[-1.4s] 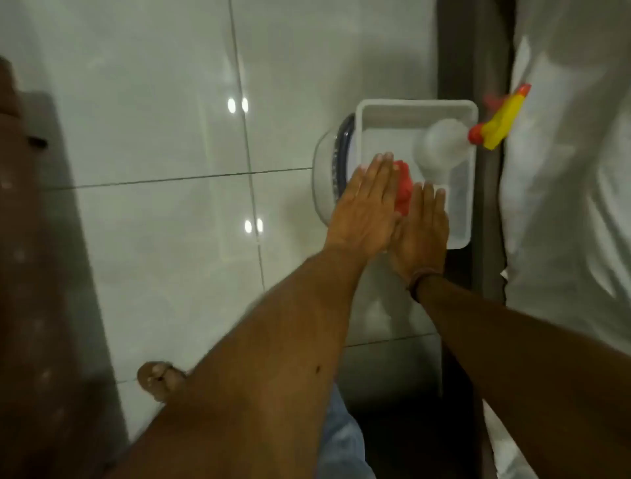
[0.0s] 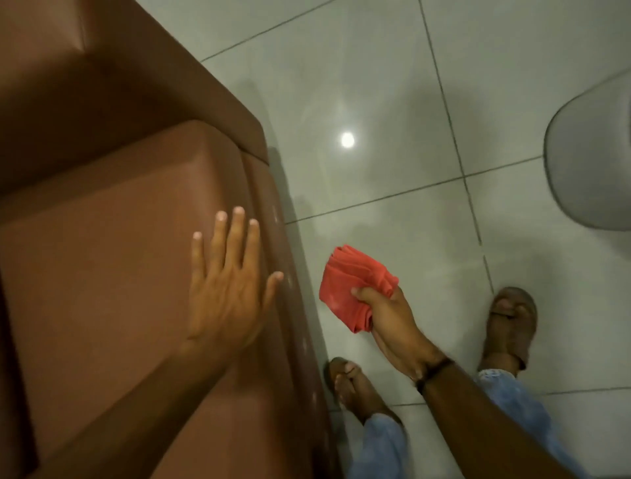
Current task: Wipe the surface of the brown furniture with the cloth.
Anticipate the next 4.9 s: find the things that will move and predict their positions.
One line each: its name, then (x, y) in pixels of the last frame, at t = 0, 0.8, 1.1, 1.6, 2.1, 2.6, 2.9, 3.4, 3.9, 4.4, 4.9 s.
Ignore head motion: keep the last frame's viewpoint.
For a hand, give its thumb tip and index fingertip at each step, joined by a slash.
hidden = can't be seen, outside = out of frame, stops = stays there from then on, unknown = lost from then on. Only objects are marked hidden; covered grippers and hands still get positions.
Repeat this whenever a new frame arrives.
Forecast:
folded red cloth: (355, 286) (266, 208) (273, 197) (277, 225) (284, 260) (281, 292) (301, 314) (297, 344) (300, 356) (324, 405) (328, 411)
left hand: (278, 268)/(246, 222) (254, 256)/(234, 215) (255, 256)/(237, 214) (254, 257)/(235, 215) (254, 268)/(234, 227) (273, 324)/(260, 286) (269, 330)/(259, 293) (280, 360)/(272, 322) (286, 400)/(278, 362) (292, 434)/(287, 396) (292, 428)/(282, 389)
right hand: (354, 294)/(343, 259) (253, 214)/(264, 190) (264, 206)/(271, 185) (269, 230)/(273, 209) (272, 259)/(275, 236) (275, 297)/(277, 271) (290, 319)/(293, 293) (285, 349)/(296, 320) (296, 363)/(303, 336) (319, 408)/(320, 382) (314, 408)/(317, 380)

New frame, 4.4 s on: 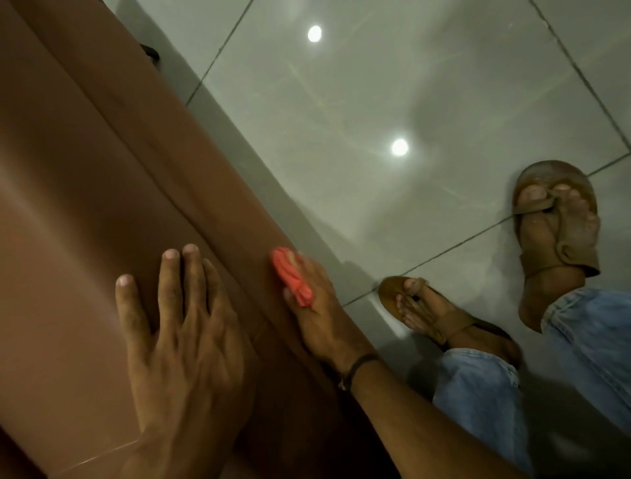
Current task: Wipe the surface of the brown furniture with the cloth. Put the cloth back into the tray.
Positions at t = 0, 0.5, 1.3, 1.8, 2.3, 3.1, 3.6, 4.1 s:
folded red cloth: (292, 277) (300, 281) (153, 130) (68, 38) (79, 1) (99, 58) hidden hidden
left hand: (217, 317)/(186, 267) (201, 306)/(169, 258) (82, 158)/(59, 117) (25, 72)/outside (16, 66)/outside outside unknown
right hand: (288, 284)/(283, 252) (275, 284)/(280, 253) (116, 128)/(126, 105) (49, 42)/(64, 14) (78, 24)/(79, 2) (86, 53)/(73, 37) unknown

